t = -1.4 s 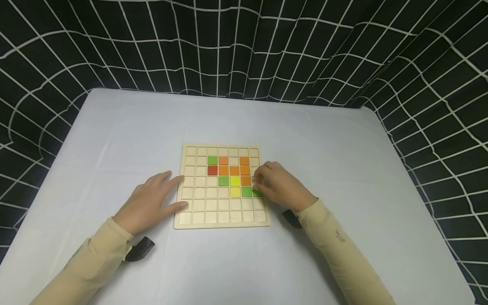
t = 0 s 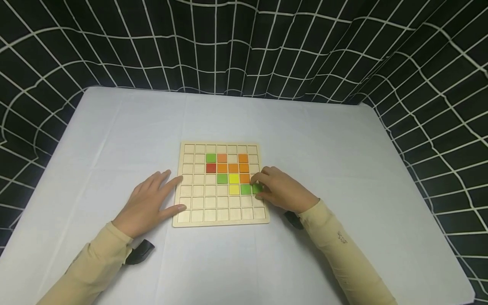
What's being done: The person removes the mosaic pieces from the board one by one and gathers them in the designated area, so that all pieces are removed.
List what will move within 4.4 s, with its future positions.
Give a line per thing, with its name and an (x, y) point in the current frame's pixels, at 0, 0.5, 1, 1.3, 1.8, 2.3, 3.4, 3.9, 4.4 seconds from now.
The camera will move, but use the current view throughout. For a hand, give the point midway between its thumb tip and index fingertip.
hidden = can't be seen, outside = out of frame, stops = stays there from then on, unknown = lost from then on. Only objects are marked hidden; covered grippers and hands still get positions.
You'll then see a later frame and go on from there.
green square mosaic tile: (257, 189) (257, 188) (264, 176) (270, 165) (270, 160) (270, 160) hidden hidden hidden
right hand: (259, 192) (258, 191) (268, 177) (275, 166) (273, 161) (273, 161) (257, 158) (244, 161) (242, 160)

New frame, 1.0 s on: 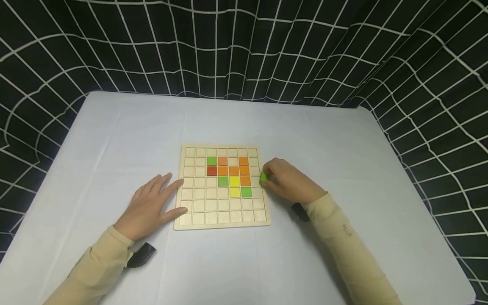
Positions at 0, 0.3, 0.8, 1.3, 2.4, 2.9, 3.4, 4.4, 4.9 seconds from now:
green square mosaic tile: (264, 178) (270, 168) (270, 162) (270, 163) hidden hidden hidden hidden hidden
orange square mosaic tile: (243, 162) (243, 162) (243, 162) (243, 162) (243, 162) (243, 162) (243, 163) (244, 162) (253, 154)
right hand: (269, 179) (275, 168) (273, 164) (273, 164) (257, 160) (245, 163) (243, 162) (245, 163) (256, 156)

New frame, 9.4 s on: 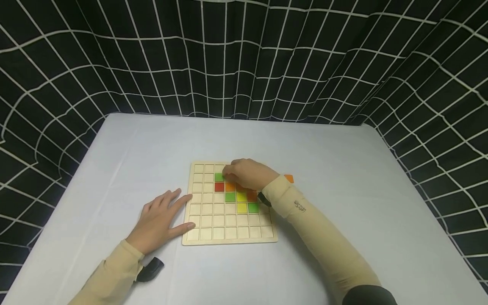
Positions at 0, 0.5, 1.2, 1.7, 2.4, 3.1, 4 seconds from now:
salmon-orange square mosaic tile: (229, 177) (230, 176) (271, 164) (296, 170) (304, 176) (301, 178) hidden
right hand: (231, 179) (233, 177) (271, 170) (297, 171) (307, 182) (305, 183) (263, 174)

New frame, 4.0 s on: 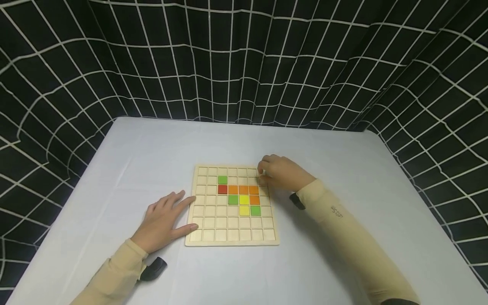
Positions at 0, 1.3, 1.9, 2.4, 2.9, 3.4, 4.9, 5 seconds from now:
green square mosaic tile: (223, 180) (221, 182) (221, 182) (235, 177) (274, 172) (309, 177) (315, 184) (315, 184)
right hand: (266, 177) (224, 183) (224, 182) (237, 181) (277, 177) (311, 181) (317, 179) (314, 177)

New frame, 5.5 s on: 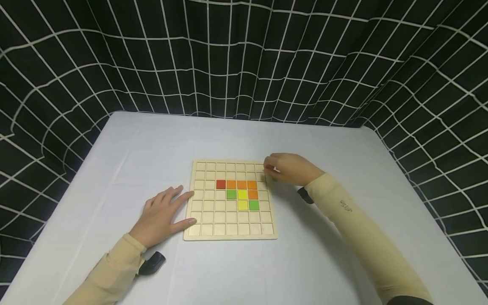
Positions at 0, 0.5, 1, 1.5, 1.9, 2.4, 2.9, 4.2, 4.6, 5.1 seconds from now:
red square mosaic tile: (221, 184) (221, 184) (219, 185) (220, 185) (220, 185) (220, 184) (225, 179) (279, 190) stops
right hand: (271, 172) (234, 181) (222, 187) (221, 187) (220, 189) (221, 188) (227, 183) (285, 195) (284, 197) (283, 190)

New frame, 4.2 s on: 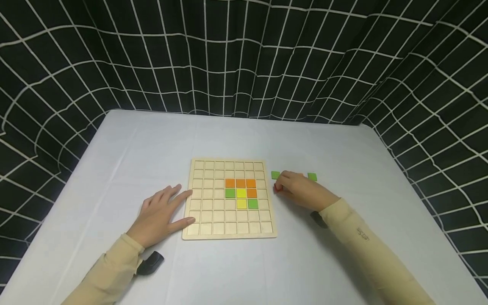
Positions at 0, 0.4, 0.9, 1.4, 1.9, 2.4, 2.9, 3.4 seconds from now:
right hand: (283, 194) (282, 195) (281, 188) (271, 177) (253, 182) stops

